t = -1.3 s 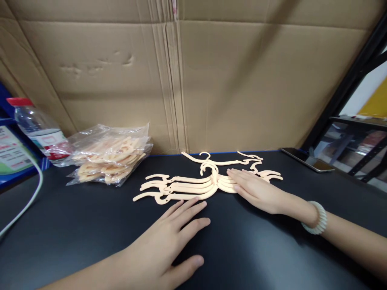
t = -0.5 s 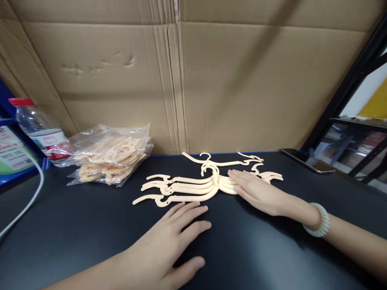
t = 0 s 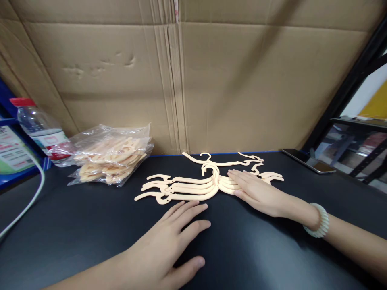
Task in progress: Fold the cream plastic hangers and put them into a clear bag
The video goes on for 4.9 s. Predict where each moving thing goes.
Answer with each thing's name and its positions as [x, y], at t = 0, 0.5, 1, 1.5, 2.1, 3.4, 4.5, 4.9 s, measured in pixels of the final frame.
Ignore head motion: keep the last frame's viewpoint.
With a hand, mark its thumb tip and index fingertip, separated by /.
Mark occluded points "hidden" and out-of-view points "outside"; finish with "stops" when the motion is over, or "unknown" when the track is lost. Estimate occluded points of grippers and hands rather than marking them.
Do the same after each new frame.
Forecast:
cream folding plastic hanger: [209, 164] [209, 164] [209, 164] [209, 164] [209, 164] [211, 154] [239, 171] [237, 177]
cream plastic hanger end piece: [249, 157] [249, 157] [249, 156] [250, 157] [238, 147] [166, 199] [155, 185] [157, 186]
left hand: [196, 257]/[213, 227] [197, 257]/[214, 230] [197, 256]/[216, 236] [198, 253]/[215, 235] [206, 237]/[216, 227] [195, 207]/[189, 211] [181, 194]/[175, 195] [181, 200]/[173, 201]
right hand: [234, 191]/[228, 176] [235, 192]/[227, 178] [260, 157]/[252, 156] [261, 159]/[257, 161] [253, 150]/[250, 151] [230, 157]/[229, 159] [253, 177]/[250, 178] [255, 179]/[249, 179]

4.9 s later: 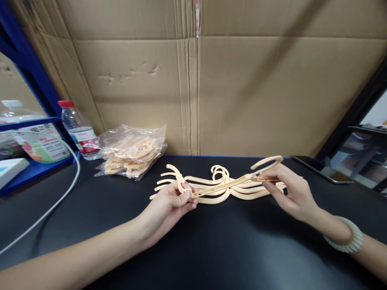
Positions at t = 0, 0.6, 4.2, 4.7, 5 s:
cream folding plastic hanger: [248, 177] [240, 173] [225, 176] stops
cream plastic hanger end piece: [178, 178] [167, 177] hidden hidden hidden
right hand: [266, 181]/[260, 180] [263, 184]/[256, 183] [244, 186]/[235, 181] [244, 186]/[235, 181] [246, 184]/[237, 178]

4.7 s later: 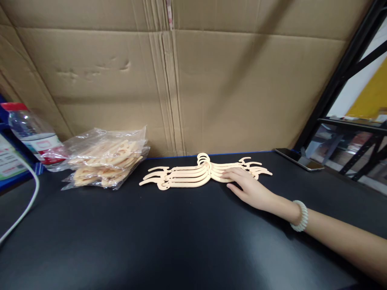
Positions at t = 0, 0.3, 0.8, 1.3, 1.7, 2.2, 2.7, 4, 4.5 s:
cream folding plastic hanger: [210, 176] [210, 177] [210, 177] [210, 177] [210, 177] [210, 177] [210, 177] [220, 150] [202, 176]
right hand: [228, 184]/[220, 180] [230, 182]/[221, 177] [217, 278]/[193, 252] outside outside [225, 240]/[210, 226] [235, 185]/[229, 182] [243, 166]/[240, 164] [233, 187]/[229, 187]

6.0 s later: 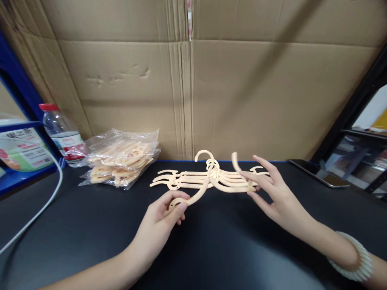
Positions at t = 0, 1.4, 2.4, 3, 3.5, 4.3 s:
cream folding plastic hanger: [210, 179] [220, 212] [213, 228] [215, 228] [211, 235] [212, 222]
left hand: [189, 200]/[189, 200] [192, 200]/[183, 187] [205, 215]/[208, 203] [206, 218]/[209, 210] [206, 217]/[203, 203] [198, 230]/[212, 219]
right hand: [253, 189]/[241, 174] [250, 183]/[248, 184] [255, 267]/[222, 217] outside/[219, 222] [246, 287]/[216, 239] [238, 230]/[223, 199]

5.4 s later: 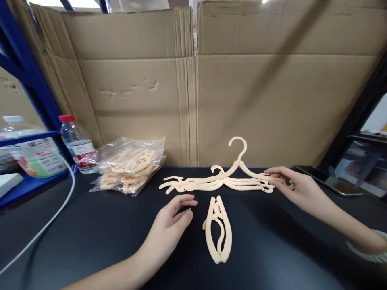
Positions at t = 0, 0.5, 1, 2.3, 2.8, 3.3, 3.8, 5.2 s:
cream folding plastic hanger: [218, 231] [218, 231] [218, 231] [218, 231] [218, 231] [218, 231] [217, 230] [208, 221]
cream folding plastic hanger: [238, 163] [222, 179] [223, 180] [222, 241] [226, 242] [229, 243] [246, 227] [234, 221]
left hand: [196, 211]/[195, 200] [199, 213]/[195, 189] [200, 210]/[199, 197] [208, 214]/[204, 204] [213, 227]/[211, 209] [217, 226]/[215, 212] [209, 233]/[218, 218] [200, 217]/[208, 214]
right hand: [269, 178]/[265, 175] [261, 194]/[254, 193] [271, 188]/[264, 184] [245, 226]/[242, 219] [248, 260]/[225, 229] [256, 277]/[233, 250] [250, 223]/[242, 228] [264, 188]/[254, 184]

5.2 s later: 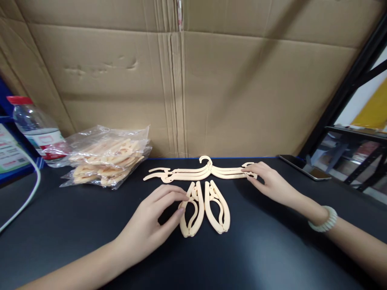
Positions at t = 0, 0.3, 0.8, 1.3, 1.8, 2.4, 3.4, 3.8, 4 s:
cream folding plastic hanger: [211, 173] [211, 174] [220, 153] [205, 173] [204, 170] [200, 167] [212, 232] stops
left hand: [183, 207]/[192, 204] [178, 206]/[187, 206] [175, 199]/[181, 198] [178, 196]/[183, 184] [178, 194]/[182, 186] [175, 192]/[181, 186] [193, 205]/[190, 215] [201, 220]/[204, 210] [201, 222]/[210, 208]
right hand: [248, 176]/[240, 173] [244, 180]/[239, 179] [250, 170]/[249, 168] [247, 180]/[240, 179] [251, 175]/[249, 173] [255, 178]/[241, 172] [235, 199]/[239, 196] [234, 244]/[209, 222] [234, 252]/[210, 222]

